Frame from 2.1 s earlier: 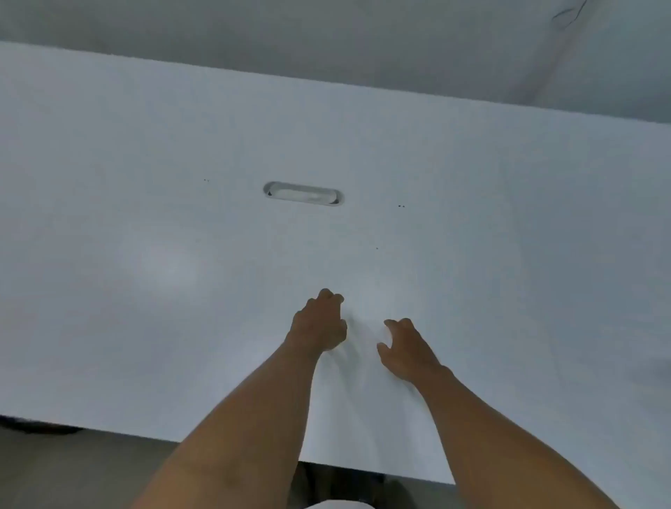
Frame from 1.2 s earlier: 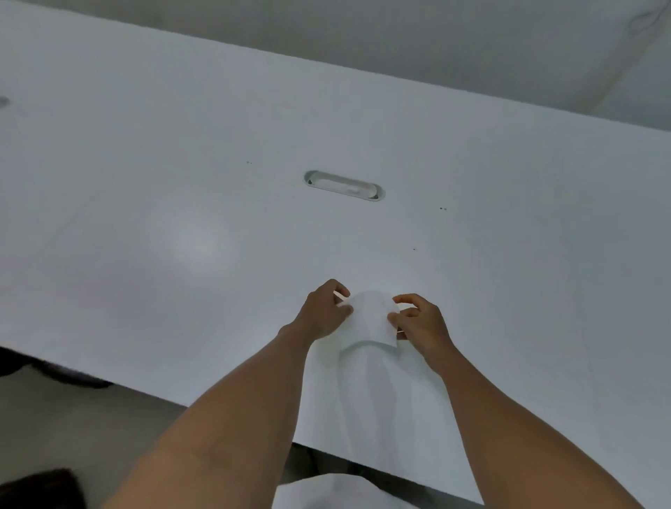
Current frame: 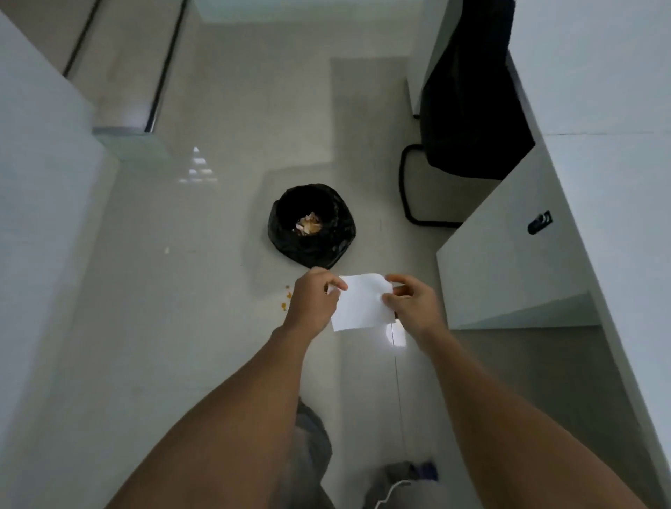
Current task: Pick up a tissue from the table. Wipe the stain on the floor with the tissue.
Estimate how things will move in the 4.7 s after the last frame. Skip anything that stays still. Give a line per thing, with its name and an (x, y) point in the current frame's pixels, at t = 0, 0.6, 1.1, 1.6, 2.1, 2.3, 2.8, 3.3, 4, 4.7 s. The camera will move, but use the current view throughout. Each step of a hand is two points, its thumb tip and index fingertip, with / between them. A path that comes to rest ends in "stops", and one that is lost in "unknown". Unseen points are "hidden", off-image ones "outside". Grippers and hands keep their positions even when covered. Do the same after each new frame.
white paper tissue: (362, 301) (338, 284) (343, 288) (339, 288) (340, 288) (340, 288) (339, 289) (338, 290) (333, 289) (317, 296)
left hand: (331, 292)/(343, 289) (326, 284)/(328, 275) (333, 287)/(332, 277) (331, 290)/(331, 278) (333, 294)/(335, 281) (333, 295)/(335, 281) (335, 300)/(337, 286) (332, 299)/(332, 284) (277, 310)/(268, 301) (279, 312)/(267, 302)
right hand: (386, 299)/(385, 283) (352, 284)/(351, 277) (357, 288)/(356, 285) (337, 297)/(342, 283) (334, 301)/(337, 286) (336, 300)/(339, 285) (335, 302)/(341, 287) (336, 302)/(340, 288) (328, 298)/(336, 284) (310, 309)/(318, 291)

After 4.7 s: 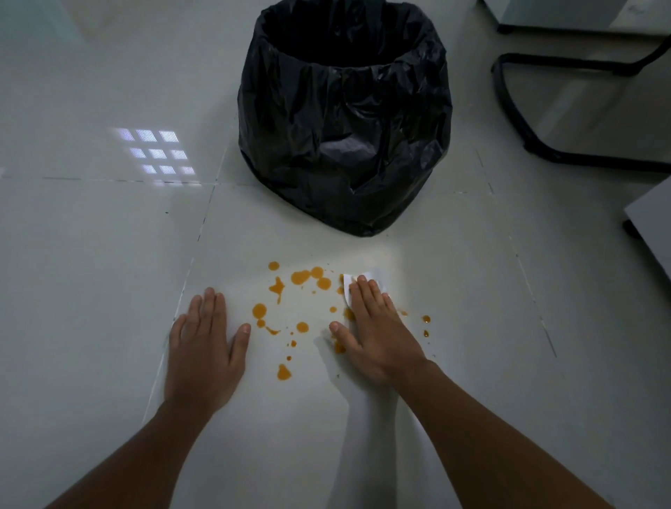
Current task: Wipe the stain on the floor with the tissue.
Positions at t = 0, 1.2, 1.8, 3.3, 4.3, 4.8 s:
white paper tissue: (355, 289) (430, 349) (407, 353) hidden hidden (259, 269)
left hand: (243, 328)/(216, 303) (250, 330)/(214, 303) (249, 328)/(215, 300) (266, 388)/(222, 306) (264, 387)/(221, 305) (263, 395)/(219, 305)
right hand: (335, 324)/(356, 279) (408, 378)/(443, 333) (385, 363)/(429, 332) (305, 303)/(336, 260) (257, 301)/(269, 252) (261, 305)/(264, 259)

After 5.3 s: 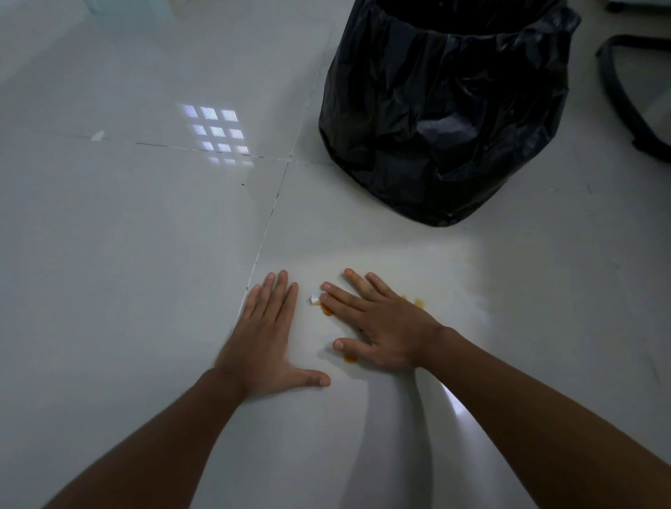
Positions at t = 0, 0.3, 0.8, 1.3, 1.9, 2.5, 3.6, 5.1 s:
white paper tissue: (320, 302) (326, 323) (338, 344) (363, 368) (425, 341) (421, 303) (425, 324) hidden
left hand: (330, 377)/(292, 281) (330, 381)/(292, 282) (330, 380)/(292, 284) (334, 381)/(293, 293) (343, 393)/(293, 295) (343, 391)/(293, 297) (339, 402)/(295, 300) (330, 420)/(296, 304)
right hand: (334, 339)/(322, 290) (345, 359)/(330, 309) (357, 384)/(339, 337) (378, 412)/(368, 362) (424, 386)/(428, 337) (421, 324)/(441, 288) (427, 350)/(432, 307) (406, 424)/(395, 373)

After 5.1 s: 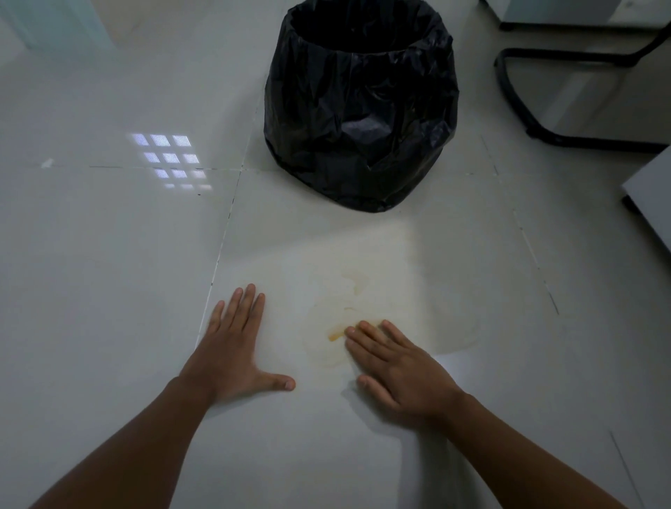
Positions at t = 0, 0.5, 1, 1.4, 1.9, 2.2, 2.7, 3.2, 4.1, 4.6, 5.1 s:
white paper tissue: hidden (346, 338) (361, 313) (371, 295) (389, 292) hidden hidden hidden hidden hidden hidden
right hand: (361, 373)/(350, 336) (345, 371)/(349, 321) (351, 337)/(355, 294) (358, 339)/(364, 299) (388, 324)/(390, 294) (364, 314)/(381, 280) (391, 291)/(412, 261) (311, 331)/(310, 293) (388, 371)/(395, 326) (404, 370)/(405, 326) (385, 392)/(377, 360)

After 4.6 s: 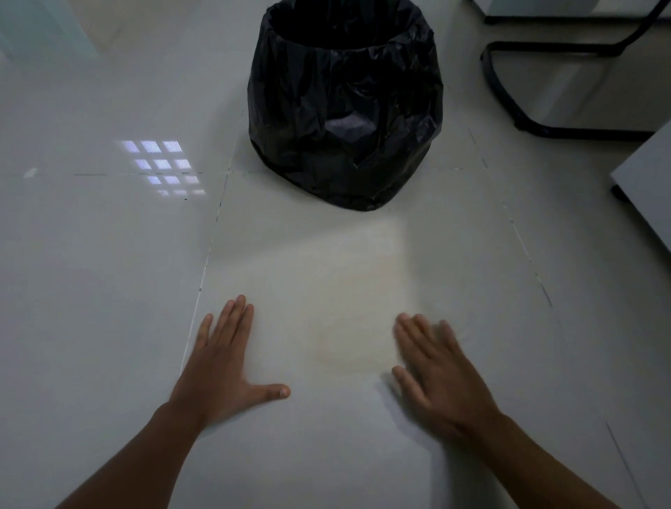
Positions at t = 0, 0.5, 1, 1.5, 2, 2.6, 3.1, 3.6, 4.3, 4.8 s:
white paper tissue: hidden hidden (379, 359) (418, 347) (360, 365) (337, 365) hidden hidden hidden hidden
right hand: (396, 368)/(398, 324) (378, 392)/(369, 359) (377, 361)/(367, 358) (419, 355)/(413, 355) (372, 371)/(362, 368) (352, 393)/(341, 360) (325, 332)/(321, 296) (434, 282)/(440, 256) (368, 291)/(370, 262) (322, 257)/(332, 232)

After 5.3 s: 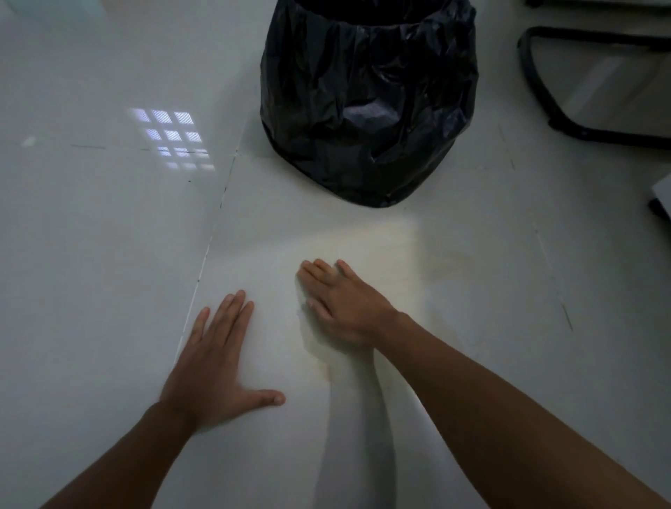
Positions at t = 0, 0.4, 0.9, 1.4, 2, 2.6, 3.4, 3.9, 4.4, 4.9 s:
white paper tissue: hidden hidden hidden hidden hidden (398, 391) (378, 396) (365, 399) (412, 375) (430, 373)
right hand: (310, 299)/(302, 267) (325, 420)/(311, 364) (448, 380)/(473, 333) (331, 432)/(341, 364) (419, 395)/(451, 346) (412, 436)/(408, 395) (364, 417)/(357, 403) (373, 400)/(365, 397) (414, 381)/(409, 381) (430, 379)/(425, 374)

